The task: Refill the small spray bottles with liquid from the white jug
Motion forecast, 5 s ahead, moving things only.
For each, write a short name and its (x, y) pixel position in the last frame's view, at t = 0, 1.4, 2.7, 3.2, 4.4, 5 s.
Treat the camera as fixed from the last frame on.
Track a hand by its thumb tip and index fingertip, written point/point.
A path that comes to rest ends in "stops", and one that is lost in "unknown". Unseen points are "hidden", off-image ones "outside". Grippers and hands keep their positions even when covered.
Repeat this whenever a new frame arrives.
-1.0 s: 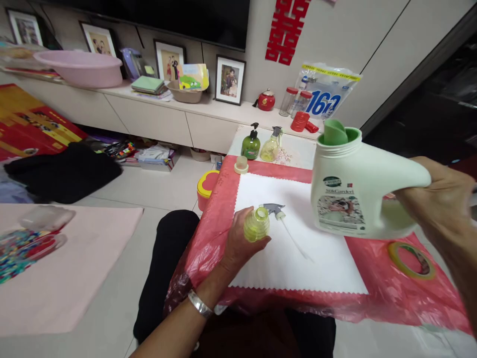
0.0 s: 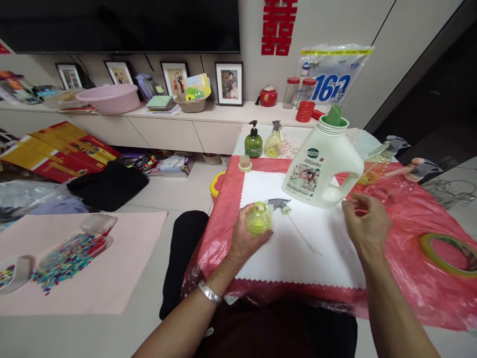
yellow translucent spray bottle: (259, 219) (260, 220) (259, 222) hidden (251, 226) (258, 233)
gray and green trigger spray head: (279, 205) (361, 178) (269, 203) (260, 208) stops
right hand: (345, 201)/(350, 194) (324, 182)/(326, 182) (264, 210)/(260, 205) (257, 215)/(264, 207) (256, 216)/(259, 213) (268, 215)/(257, 208)

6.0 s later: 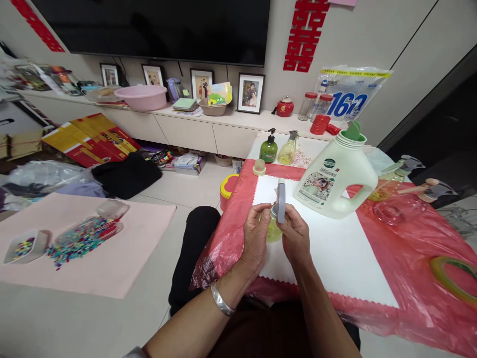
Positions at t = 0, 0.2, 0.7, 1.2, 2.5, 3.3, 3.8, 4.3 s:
yellow translucent spray bottle: (274, 230) (273, 230) (272, 229) (272, 228) (270, 225) (348, 229) (419, 235) (417, 235)
gray and green trigger spray head: (280, 202) (281, 204) (281, 202) (282, 207) (282, 210) (409, 216) outside (471, 221)
left hand: (272, 209)/(270, 208) (274, 212)/(271, 209) (271, 211)/(269, 209) (271, 211)/(268, 209) (264, 212)/(264, 209) (258, 235)/(254, 222) (260, 235)/(255, 224) (259, 237)/(256, 226)
right hand: (276, 217)/(275, 207) (272, 218)/(277, 207) (274, 216)/(274, 207) (279, 216)/(271, 209) (270, 225)/(271, 205) (338, 230)/(349, 220) (419, 226)/(430, 230) (427, 243)/(463, 249)

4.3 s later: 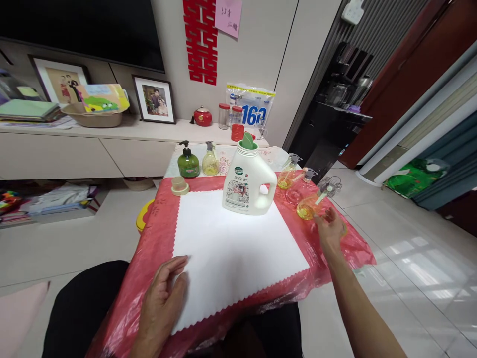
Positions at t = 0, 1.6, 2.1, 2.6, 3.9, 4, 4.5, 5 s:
pale yellow translucent spray bottle: (209, 164) (211, 165) (191, 185) hidden hidden (203, 251) stops
gray and green trigger spray head: (209, 145) hidden (185, 152) hidden (198, 234) (202, 233) (205, 232) (206, 232)
left hand: (186, 273)/(183, 259) (206, 148)/(207, 143) (180, 155)/(186, 142) unknown

